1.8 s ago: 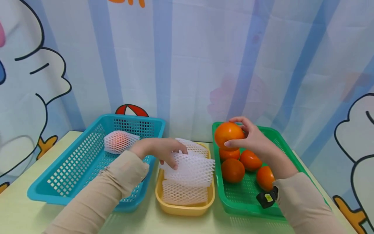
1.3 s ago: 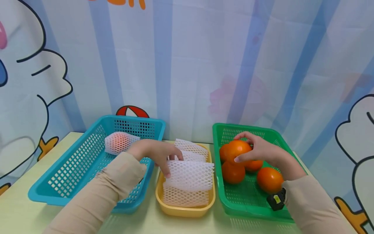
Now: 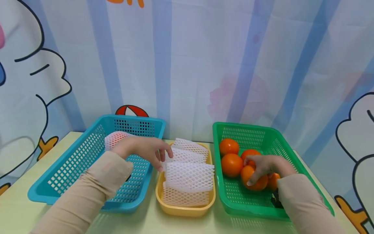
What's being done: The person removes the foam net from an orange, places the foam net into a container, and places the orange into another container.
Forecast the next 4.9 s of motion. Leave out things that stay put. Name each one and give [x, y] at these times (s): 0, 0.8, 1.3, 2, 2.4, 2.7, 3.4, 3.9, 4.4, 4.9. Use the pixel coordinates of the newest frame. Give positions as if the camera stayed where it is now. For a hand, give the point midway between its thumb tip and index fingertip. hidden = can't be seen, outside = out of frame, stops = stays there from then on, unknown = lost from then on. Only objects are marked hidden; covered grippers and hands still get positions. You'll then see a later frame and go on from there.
white foam net sleeve: [117, 140] [117, 140] [117, 140] [117, 140] [120, 143] [120, 142] [123, 142] stops
left hand: [169, 161] [155, 149] [143, 139] [133, 137] [130, 138] stops
right hand: [241, 172] [240, 171] [243, 164] [271, 160] [285, 161] [293, 167] [295, 174] stops

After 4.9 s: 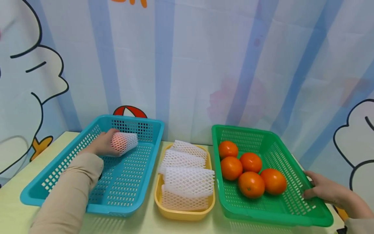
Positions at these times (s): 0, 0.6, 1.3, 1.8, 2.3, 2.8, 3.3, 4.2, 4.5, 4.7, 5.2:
orange: [119, 142] [123, 136] [131, 129] [136, 129] [143, 129] [147, 130] [153, 133] [169, 139] [175, 142] [180, 145] [187, 149]
white foam net sleeve: [124, 142] [128, 136] [137, 128] [142, 129] [149, 129] [153, 130] [160, 133] [175, 140] [181, 142] [186, 145] [194, 149]
left hand: [125, 140] [130, 134] [138, 128] [142, 128] [150, 127] [153, 130] [159, 132] [173, 137] [179, 140] [182, 142] [190, 145]
right hand: [294, 178] [294, 178] [293, 178] [293, 177] [292, 177] [288, 165] [277, 157] [254, 149] [245, 148] [238, 149] [221, 151]

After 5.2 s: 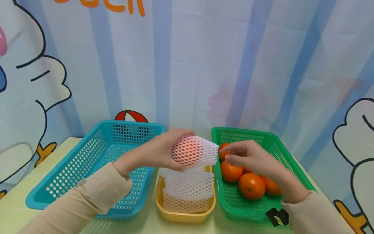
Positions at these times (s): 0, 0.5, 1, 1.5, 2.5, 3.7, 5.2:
orange: [187, 151] [192, 152] [196, 145] [204, 143] [215, 144] [233, 156] [238, 198]
white foam net sleeve: [194, 151] [200, 152] [203, 146] [207, 145] [205, 146] [195, 156] [189, 163]
left hand: [190, 148] [194, 149] [199, 143] [203, 142] [194, 147] [184, 150] [181, 162]
right hand: [220, 153] [212, 146] [209, 143] [205, 141] [210, 143] [224, 152] [229, 192]

